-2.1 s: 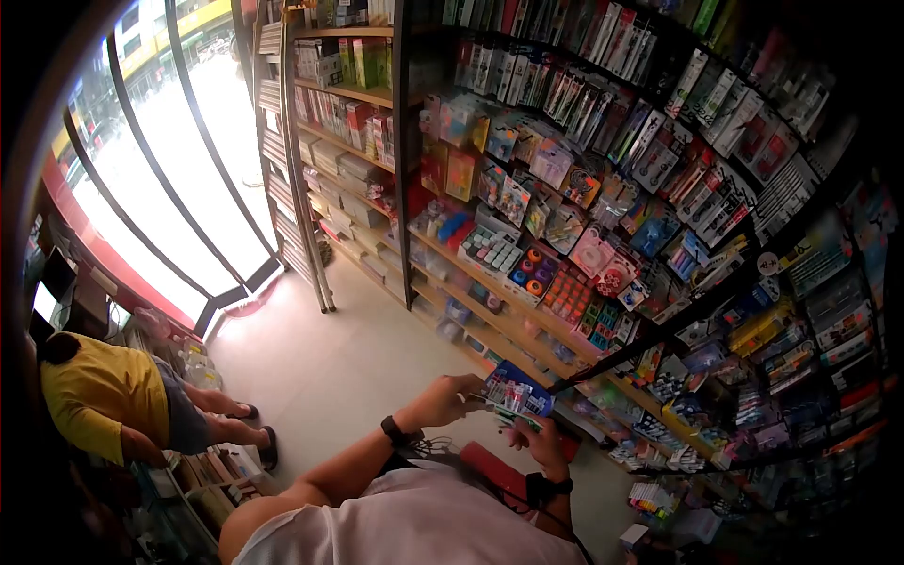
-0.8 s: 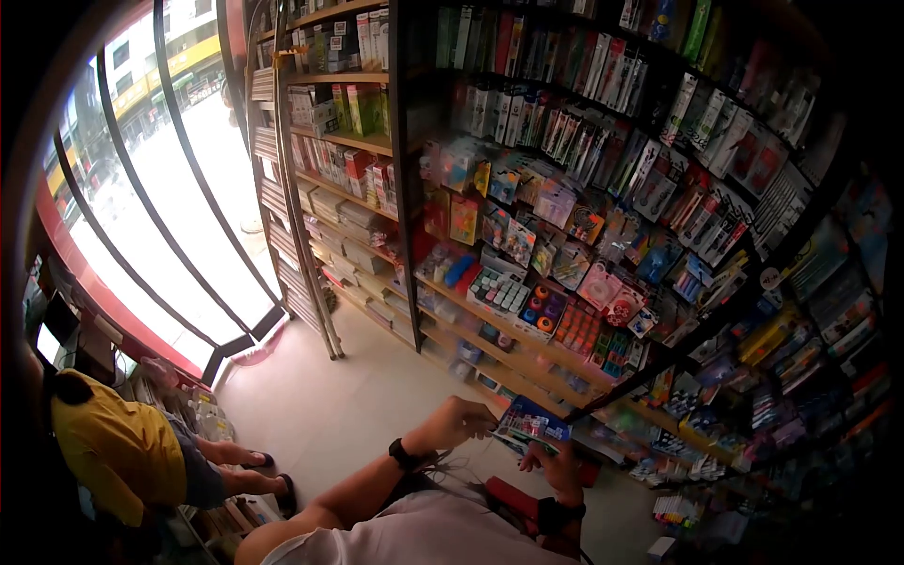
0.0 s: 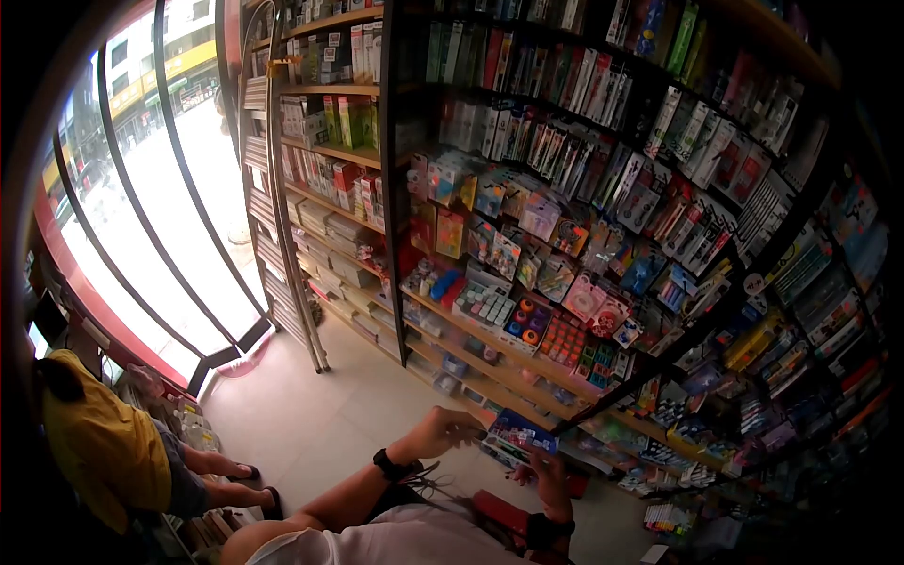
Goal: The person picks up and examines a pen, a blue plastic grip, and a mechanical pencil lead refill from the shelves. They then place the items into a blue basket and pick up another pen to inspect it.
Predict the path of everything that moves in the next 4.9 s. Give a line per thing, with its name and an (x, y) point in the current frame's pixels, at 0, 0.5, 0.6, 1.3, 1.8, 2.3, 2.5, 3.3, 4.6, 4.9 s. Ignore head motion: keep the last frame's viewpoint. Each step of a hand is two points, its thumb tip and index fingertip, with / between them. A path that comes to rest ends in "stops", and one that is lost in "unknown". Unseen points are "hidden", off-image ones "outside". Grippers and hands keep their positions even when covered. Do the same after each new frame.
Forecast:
green pen in slim package with black header: (501, 455) (494, 447) (492, 445) (417, 424) (426, 376) (464, 290) (483, 273) (471, 293) (492, 296) (493, 300)
left hand: (468, 429)/(482, 427) (460, 426)/(463, 420) (455, 425)/(459, 419) (393, 394)/(393, 388) (401, 342)/(403, 335) (442, 265)/(445, 259) (465, 247)/(465, 239) (462, 267)/(467, 264) (476, 274)/(482, 272) (477, 276)/(483, 274)
right hand: (529, 453)/(519, 454) (526, 452)/(516, 464) (521, 453)/(512, 464) (442, 444)/(438, 453) (444, 401)/(438, 391) (482, 309)/(483, 298) (498, 295)/(500, 286) (478, 310)/(483, 309) (499, 309)/(506, 307) (500, 315)/(505, 312)

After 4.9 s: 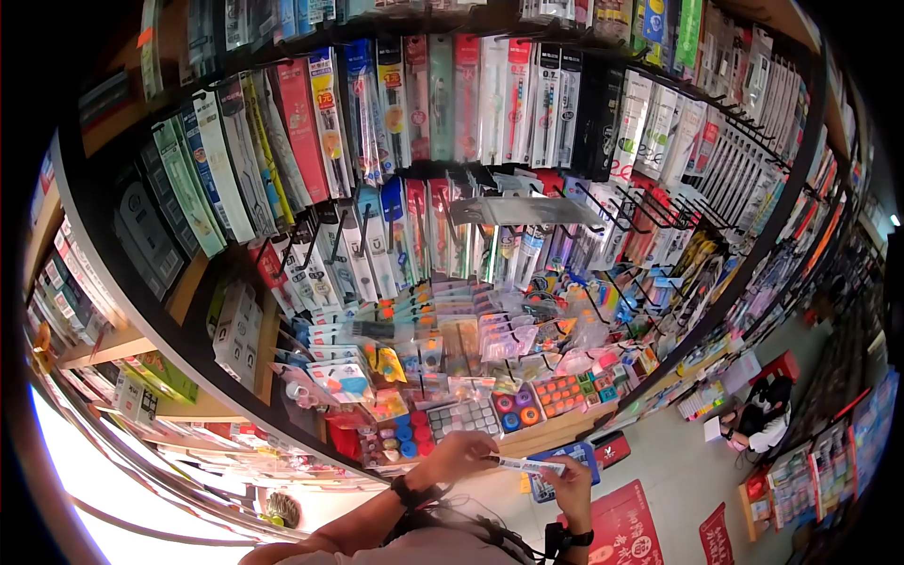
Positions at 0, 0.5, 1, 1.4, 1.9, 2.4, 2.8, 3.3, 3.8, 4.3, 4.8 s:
green pen in slim package with black header: (528, 465) (527, 470) (527, 470) (534, 470) (531, 470) (526, 473) (524, 474) (531, 478) (508, 477) (531, 474) (528, 473)
left hand: (494, 460)/(494, 450) (494, 468)/(495, 453) (494, 466)/(493, 453) (492, 459)/(492, 451) (492, 460)/(485, 457) (490, 464)/(480, 461) (486, 465)/(482, 464) (489, 485)/(486, 479) (482, 463)/(481, 461) (488, 472)/(485, 466) (483, 470)/(484, 465)
right hand: (542, 467)/(544, 459) (540, 472)/(542, 464) (542, 472)/(544, 463) (550, 472)/(552, 464) (546, 472)/(547, 464) (542, 474)/(543, 466) (538, 475)/(539, 467) (550, 473)/(552, 462) (525, 484)/(528, 479) (546, 474)/(549, 464) (546, 475)/(551, 463)

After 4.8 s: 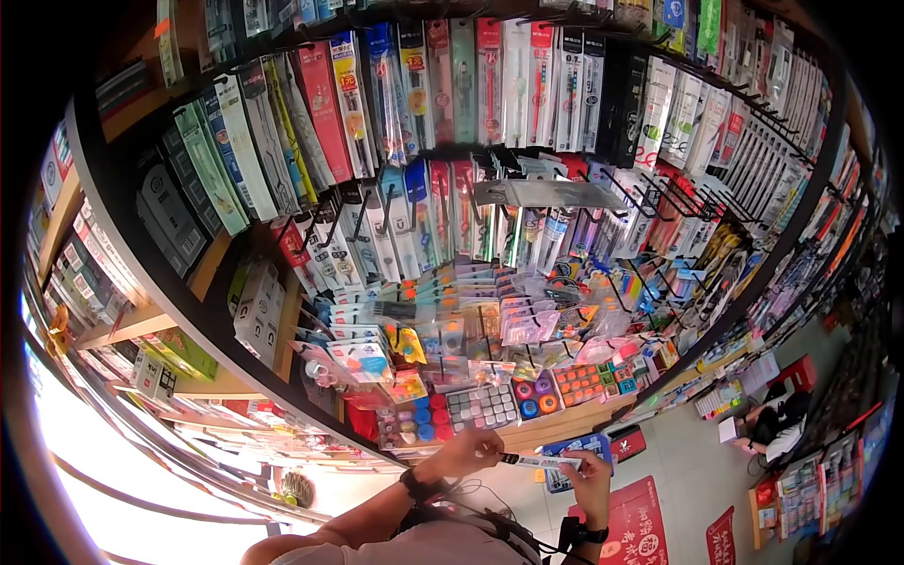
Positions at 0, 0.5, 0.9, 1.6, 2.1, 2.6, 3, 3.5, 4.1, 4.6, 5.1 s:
green pen in slim package with black header: (542, 460) (543, 461) (532, 454) (521, 454) (487, 448) (450, 415) (443, 412) (432, 409) (504, 462) (518, 470) (517, 467)
left hand: (497, 455)/(499, 451) (496, 461)/(497, 454) (507, 479)/(506, 470) (503, 479)/(507, 464) (498, 461)/(497, 452) (484, 463)/(481, 459) (485, 471)/(484, 462) (465, 453)/(464, 452) (496, 468)/(501, 458) (497, 446)/(500, 439) (448, 376)/(444, 353)
right hand: (560, 464)/(566, 452) (562, 465)/(568, 449) (538, 449)/(551, 421) (509, 460)/(518, 443) (598, 461)/(610, 444) (623, 446)/(617, 444) (602, 445)/(600, 440) (600, 448)/(597, 443) (575, 448)/(566, 441) (527, 472)/(514, 474) (525, 471)/(530, 477)

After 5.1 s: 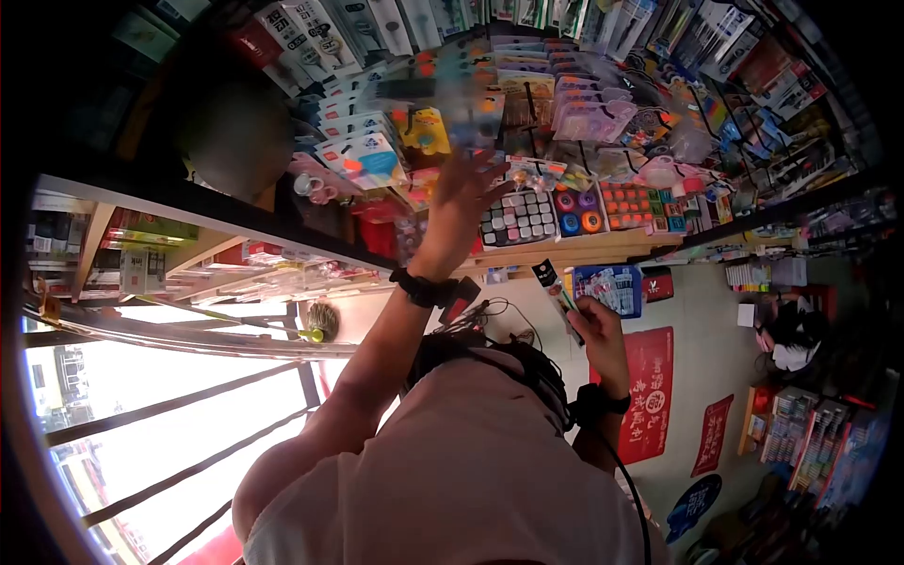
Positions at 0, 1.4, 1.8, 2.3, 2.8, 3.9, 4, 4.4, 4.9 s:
green pen in slim package with black header: (559, 301) (559, 302) (557, 300) (562, 295) (564, 294) (563, 282) stops
blue plastic grip in blue blister pack: (473, 113) (477, 151) (477, 150) (473, 147) (464, 126) stops
left hand: (481, 175)/(475, 146) (473, 193)/(483, 195) (473, 193)/(481, 194) (473, 191)/(482, 187) (545, 257)/(554, 254) (559, 284)/(553, 294) (560, 284)/(555, 295) (564, 287)/(561, 300) (566, 290)/(559, 305)
right hand: (569, 308)/(573, 316) (566, 310)/(570, 318) (565, 308)/(569, 315) (568, 304)/(570, 311) (568, 295)/(563, 293) stops

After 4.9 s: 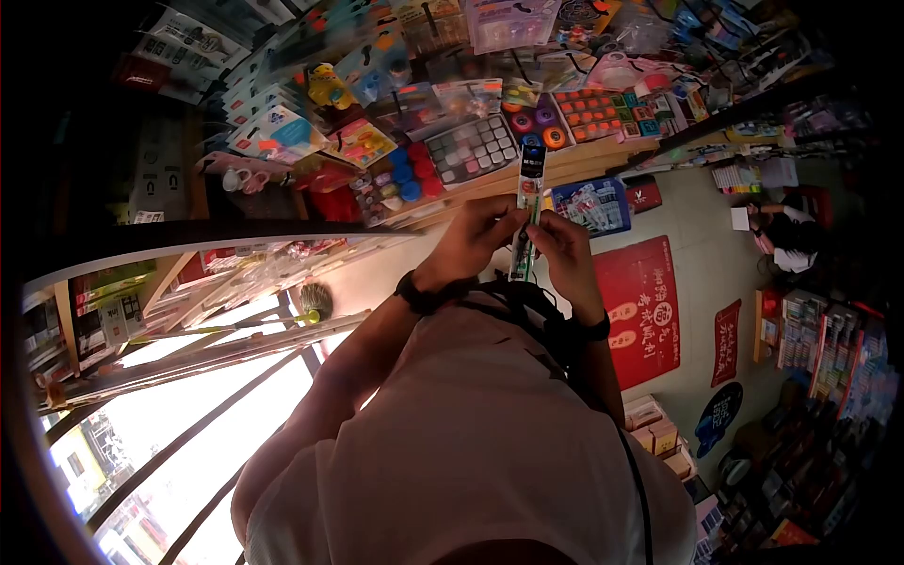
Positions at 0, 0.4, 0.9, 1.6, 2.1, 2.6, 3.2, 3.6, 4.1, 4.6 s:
green pen in slim package with black header: (527, 209) (528, 210) (528, 215) (524, 216) (515, 206) (497, 179) (496, 176) (503, 176) (511, 130) outside
left hand: (525, 213)/(522, 231) (523, 214)/(522, 232) (524, 218)/(519, 236) (522, 219)/(523, 223) (511, 203)/(507, 214) (495, 178)/(492, 192) (495, 177)/(495, 187) (498, 182)/(497, 197) (508, 174)/(505, 169) (489, 193)/(494, 178)
right hand: (530, 225)/(523, 225) (531, 228)/(523, 227) (529, 231)/(523, 232) (522, 235)/(518, 230) (516, 234)/(520, 241) (508, 247)/(519, 253) (516, 238)/(519, 242) (518, 233)/(527, 239) (529, 197)/(532, 212) (525, 36)/(519, 60)

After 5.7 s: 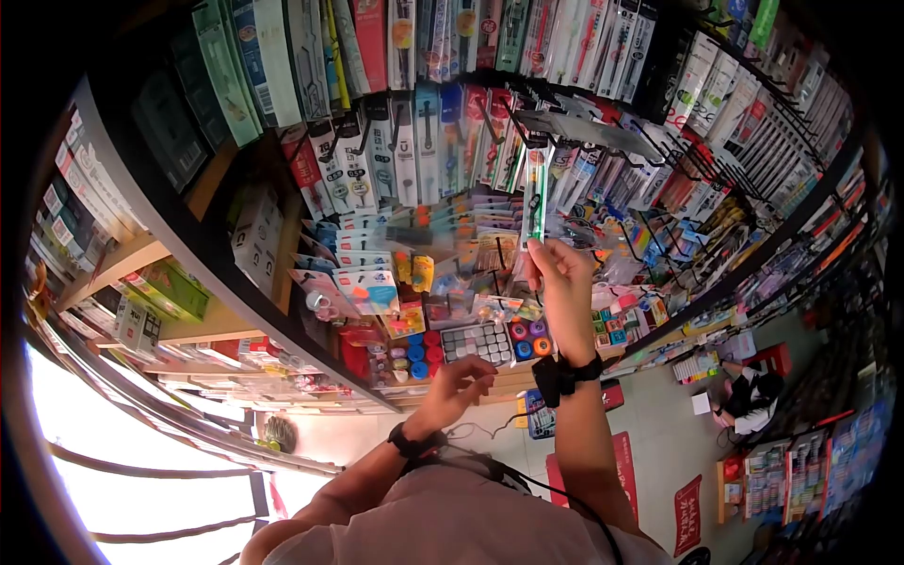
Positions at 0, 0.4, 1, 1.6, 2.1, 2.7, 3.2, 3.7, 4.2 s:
green pen in slim package with black header: (535, 195) (527, 176) hidden hidden hidden hidden hidden hidden hidden
green pen in slim package with black header: hidden hidden hidden hidden hidden (551, 427) (602, 425) (647, 436) (602, 418)
left hand: (487, 378)/(492, 371) (477, 380)/(481, 374) (508, 405)/(513, 403) (571, 441)/(574, 440) (553, 433)/(552, 429) (545, 426)/(544, 424) (593, 427)/(590, 423) (636, 434)/(631, 424) (577, 392)/(576, 389)
right hand: (533, 237)/(527, 265) (520, 206)/(520, 237) (558, 414)/(562, 430) (617, 474)/(616, 480) (582, 468)/(583, 474) (576, 458)/(576, 462) (617, 453)/(628, 444) (643, 441)/(650, 436) (612, 431)/(608, 435)

